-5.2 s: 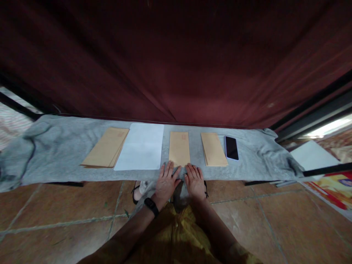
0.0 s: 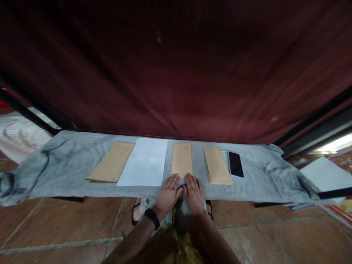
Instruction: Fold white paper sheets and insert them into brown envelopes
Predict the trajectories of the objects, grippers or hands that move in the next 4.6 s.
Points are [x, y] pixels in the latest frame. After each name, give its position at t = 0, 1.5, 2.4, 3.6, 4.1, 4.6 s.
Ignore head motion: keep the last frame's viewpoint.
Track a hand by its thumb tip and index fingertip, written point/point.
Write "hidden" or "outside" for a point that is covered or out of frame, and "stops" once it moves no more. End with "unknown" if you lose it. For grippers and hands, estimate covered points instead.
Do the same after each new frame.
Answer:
left hand: [181, 189]/[180, 179] [176, 175]/[173, 175] stops

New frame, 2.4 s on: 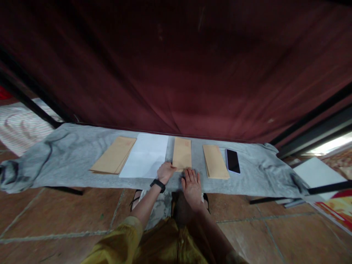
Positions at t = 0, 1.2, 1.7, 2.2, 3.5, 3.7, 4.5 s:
right hand: [183, 179]/[184, 170] [185, 180]/[186, 171] [185, 180]/[186, 170] [185, 179]/[187, 170] [187, 171]/[184, 174] [189, 176]/[184, 176] [186, 181]/[184, 172]

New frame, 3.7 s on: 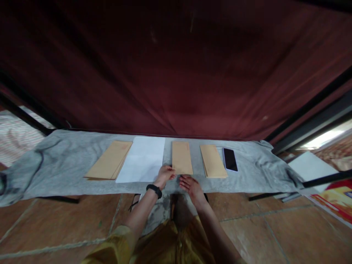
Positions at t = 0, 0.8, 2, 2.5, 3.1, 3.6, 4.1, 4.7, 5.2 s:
left hand: [178, 171]/[175, 172] [181, 180]/[184, 174] [189, 187]/[188, 175] [189, 187]/[188, 176] [188, 190]/[185, 175] [183, 191]/[179, 174] [180, 190]/[175, 175] [190, 185]/[190, 172] [185, 184]/[185, 171]
right hand: [187, 177]/[183, 177] [185, 182]/[182, 174] [188, 173]/[185, 167] [187, 169]/[185, 162] [192, 174]/[189, 166] [193, 174]/[190, 166] [193, 174]/[190, 166] [193, 173]/[191, 165] [198, 173]/[196, 165]

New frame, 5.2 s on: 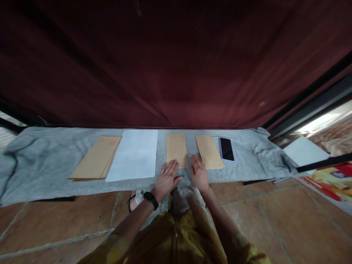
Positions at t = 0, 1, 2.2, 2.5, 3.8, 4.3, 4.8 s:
brown envelope: [177, 150] [177, 150] [177, 150] [177, 150] [177, 147] [187, 143] [208, 147]
left hand: [180, 177]/[180, 164] [180, 176]/[179, 164] [180, 177]/[180, 164] [180, 177]/[179, 164] [178, 174]/[176, 161] [184, 162]/[184, 160] [206, 162]/[206, 158]
right hand: [193, 165]/[191, 157] [214, 167]/[217, 161] [202, 165]/[212, 156] [204, 164]/[212, 156] unknown

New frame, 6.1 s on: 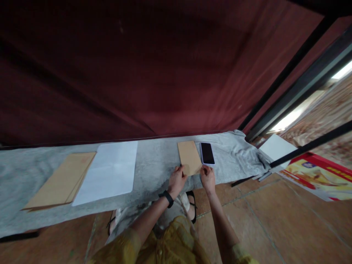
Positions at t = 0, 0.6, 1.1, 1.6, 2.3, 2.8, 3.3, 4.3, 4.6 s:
white paper sheet: [109, 170] [109, 170] [109, 170] [109, 170] [107, 171] [108, 171] [130, 167] [151, 179] [154, 179]
left hand: [185, 177]/[186, 168] [155, 188]/[156, 176] [121, 198]/[117, 186] [120, 197]/[117, 186] [118, 196]/[116, 186] [117, 196]/[115, 186] [99, 195]/[96, 185] [133, 181]/[132, 180] [137, 180]/[136, 179]
right hand: [203, 169]/[202, 166] [194, 181]/[192, 176] [141, 189]/[138, 187] [132, 194]/[128, 191] [130, 195]/[127, 186] [125, 186]/[125, 190] unknown

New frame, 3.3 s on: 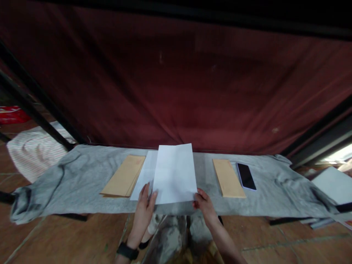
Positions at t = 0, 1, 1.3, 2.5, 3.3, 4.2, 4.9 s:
white paper sheet: [175, 174] [193, 189] [196, 190] [201, 164] [195, 192] [196, 181] [194, 182]
left hand: [156, 193]/[151, 184] [182, 188]/[178, 187] [184, 187]/[181, 186] [184, 166]/[179, 167] [175, 197]/[182, 192] [179, 188]/[178, 179] [180, 187]/[180, 178]

